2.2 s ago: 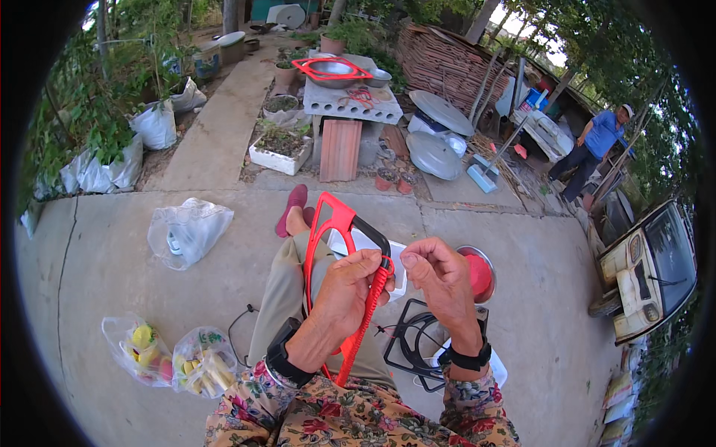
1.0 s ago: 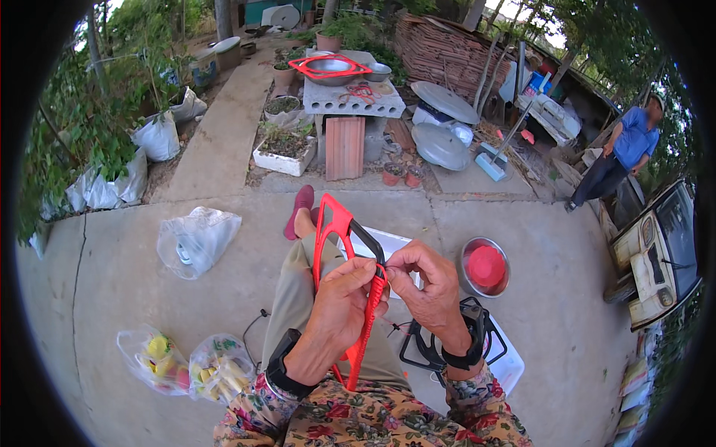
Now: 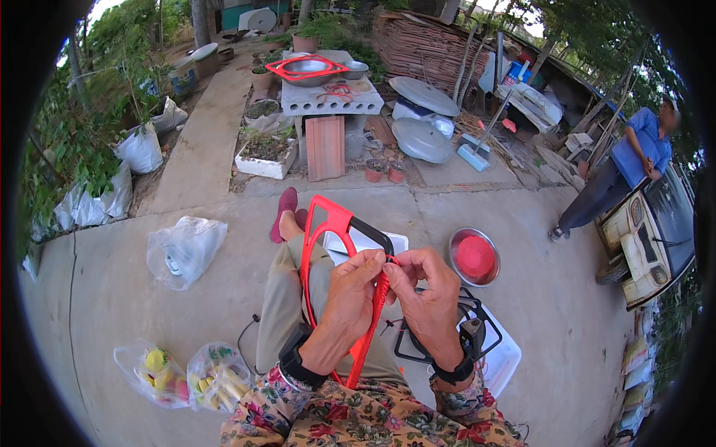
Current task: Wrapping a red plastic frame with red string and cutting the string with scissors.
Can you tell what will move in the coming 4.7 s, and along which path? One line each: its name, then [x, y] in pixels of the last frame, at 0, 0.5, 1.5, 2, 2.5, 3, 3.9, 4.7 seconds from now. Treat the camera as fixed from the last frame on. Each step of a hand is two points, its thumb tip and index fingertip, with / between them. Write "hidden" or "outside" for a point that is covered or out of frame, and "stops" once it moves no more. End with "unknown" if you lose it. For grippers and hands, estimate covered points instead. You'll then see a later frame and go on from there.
left hand: [375, 252]/[387, 257] [393, 253]/[400, 262] [396, 253]/[399, 259] [393, 250]/[400, 259] [386, 251]/[398, 263] [393, 254]/[395, 265] [392, 255]/[400, 261] [318, 269]/[324, 270]
right hand: [392, 270]/[398, 264] [414, 267]/[412, 265] [415, 269]/[415, 269] [415, 264]/[414, 267] [410, 269]/[405, 271] [413, 276]/[416, 264] [414, 268]/[415, 266] [403, 272]/[406, 259]

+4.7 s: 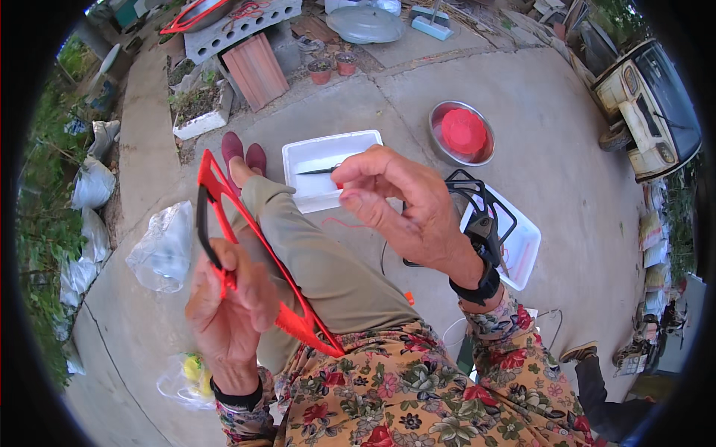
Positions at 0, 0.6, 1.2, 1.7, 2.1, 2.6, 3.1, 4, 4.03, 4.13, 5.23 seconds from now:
red string-wrapped plastic frame: [252, 263] [244, 245] [241, 229] [253, 241] [235, 264] [226, 294] [216, 315] [307, 269] [309, 268] [317, 263] [349, 223]
left hand: [210, 269]/[224, 260] [165, 271]/[168, 265] [175, 254]/[173, 255] [175, 253]/[169, 252] [144, 279]/[142, 271] [176, 361]/[176, 344] [165, 401]/[166, 401] [166, 273]/[190, 280] [168, 266]/[193, 275] [177, 257]/[203, 268] [250, 203]/[265, 217]
right hand: [346, 209]/[344, 188] [392, 281]/[390, 284] [331, 208]/[329, 197] [344, 238]/[342, 230] [415, 275]/[412, 278] [417, 290]/[414, 291] [414, 296]/[412, 299] [428, 337]/[422, 339] [426, 337]/[421, 338] [423, 335]/[418, 337] [469, 247]/[474, 247]

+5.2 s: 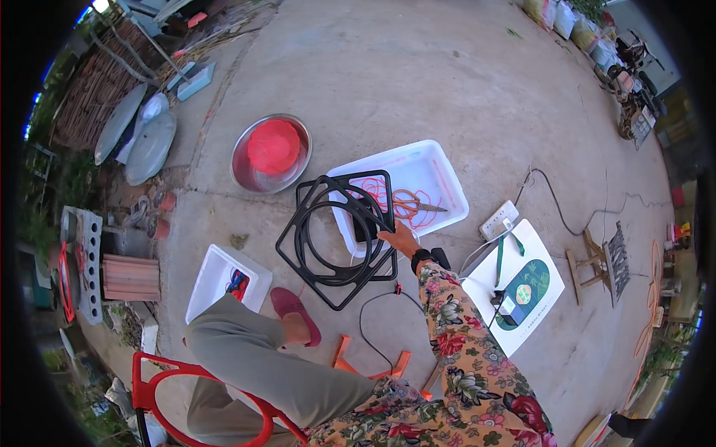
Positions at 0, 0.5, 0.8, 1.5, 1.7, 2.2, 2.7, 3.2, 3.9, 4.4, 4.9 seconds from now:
red string-wrapped plastic frame: [207, 408] [199, 418] [188, 429] [163, 409] [173, 410] [182, 400] [184, 400] [191, 401] [189, 396] stops
bundle of red string: [239, 298] [239, 298] [239, 298] [239, 298] [239, 298] [239, 298] [239, 298] [239, 298] [239, 298] [239, 298] [224, 285]
large blue-and-black scissors: [236, 284] [236, 284] [236, 284] [236, 284] [236, 284] [236, 284] [229, 290] [216, 301] [218, 318] [214, 323] [214, 323]
stack of black plastic frames: [338, 236] [330, 240] [341, 232] [316, 245] stops
left hand: outside outside outside [170, 429]/[178, 425] [181, 429]/[189, 426] [188, 430]/[199, 426] [188, 439]/[195, 441] outside/[201, 445] [191, 444]/[196, 440] [186, 444]/[186, 438] [190, 446]/[194, 442]
right hand: [375, 236]/[384, 225] [379, 235]/[378, 235] [391, 222]/[390, 217] [247, 282]/[245, 280] [249, 275]/[240, 271] [246, 276]/[241, 270] [235, 288]/[230, 281] [227, 300]/[231, 290] [229, 324]/[235, 313] [247, 283]/[241, 280] [228, 288]/[236, 281]

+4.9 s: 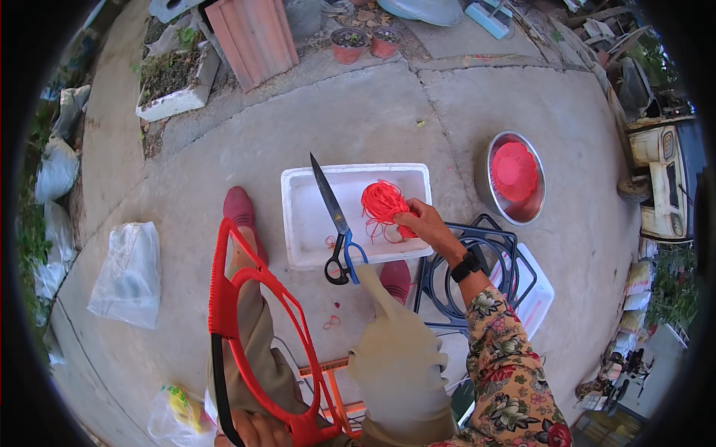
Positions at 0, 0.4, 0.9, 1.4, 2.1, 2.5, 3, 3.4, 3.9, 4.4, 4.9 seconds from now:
red string-wrapped plastic frame: [268, 341] [285, 352] [301, 356] [293, 359] [288, 357] [277, 360] [256, 355] [254, 355] [244, 346] [248, 341] [261, 340]
bundle of red string: [387, 206] [492, 247] [509, 316] [456, 294] [435, 288] [445, 288] stops
large blue-and-black scissors: [340, 226] [340, 226] [340, 226] [340, 226] [340, 226] [340, 226] [340, 215] [369, 218] [358, 212] stops
left hand: outside [226, 439]/[232, 428] [237, 430]/[233, 414] [225, 425]/[222, 411] [218, 425]/[214, 413] [219, 429]/[221, 419] [212, 441]/[223, 434] [211, 438]/[224, 431] [216, 446]/[224, 442] outside outside
right hand: [396, 219]/[398, 216] [504, 256]/[492, 257] [516, 323]/[509, 321] [457, 303]/[453, 299] [438, 306]/[445, 298] [420, 262]/[417, 253] [335, 219]/[339, 206] [369, 225]/[362, 209] [362, 221]/[356, 209] [358, 215]/[354, 201] [362, 212]/[358, 199]

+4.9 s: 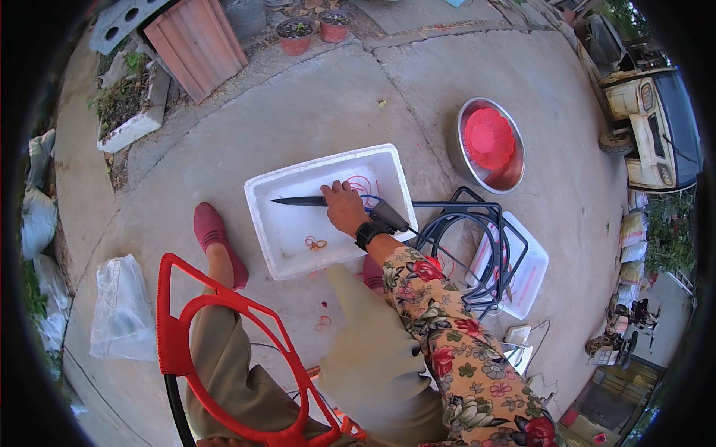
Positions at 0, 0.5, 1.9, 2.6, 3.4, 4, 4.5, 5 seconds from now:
red string-wrapped plastic frame: [241, 363] [253, 371] outside hidden hidden hidden hidden hidden
bundle of red string: [434, 266] [434, 266] [581, 354] hidden hidden hidden hidden outside
large blue-and-black scissors: [327, 201] [331, 304] stops
right hand: [332, 206]/[326, 193] [452, 264]/[451, 257] [617, 334]/[597, 348] unknown

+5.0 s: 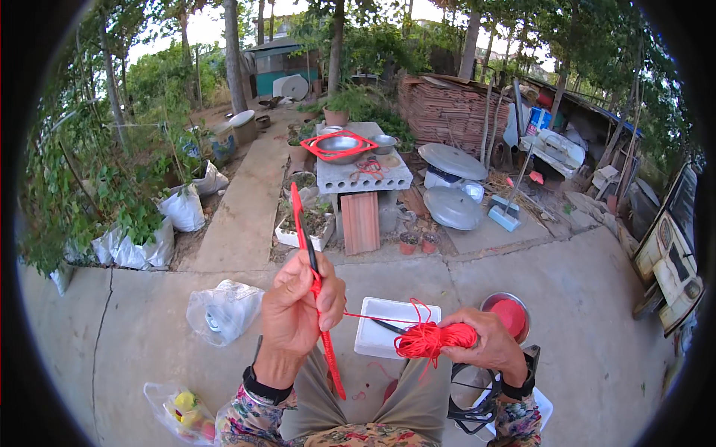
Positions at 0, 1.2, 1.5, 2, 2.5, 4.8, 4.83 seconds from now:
red string-wrapped plastic frame: [317, 291] [351, 344] [358, 341] [350, 351] [337, 350] [311, 343] [312, 344]
bundle of red string: [434, 340] [422, 325] [422, 327] [433, 341] [425, 364] [488, 310] [489, 307]
left hand: [301, 267]/[322, 273] [348, 311]/[358, 315] [357, 308]/[366, 312] [335, 328]/[345, 332] [309, 330]/[317, 329] [284, 370]/[292, 372] [286, 369]/[294, 372]
right hand: [448, 349]/[448, 326] [432, 332]/[429, 319] [430, 333]/[429, 320] [445, 348]/[440, 335] [440, 367]/[432, 356] [511, 283]/[495, 274] [513, 276]/[497, 267]

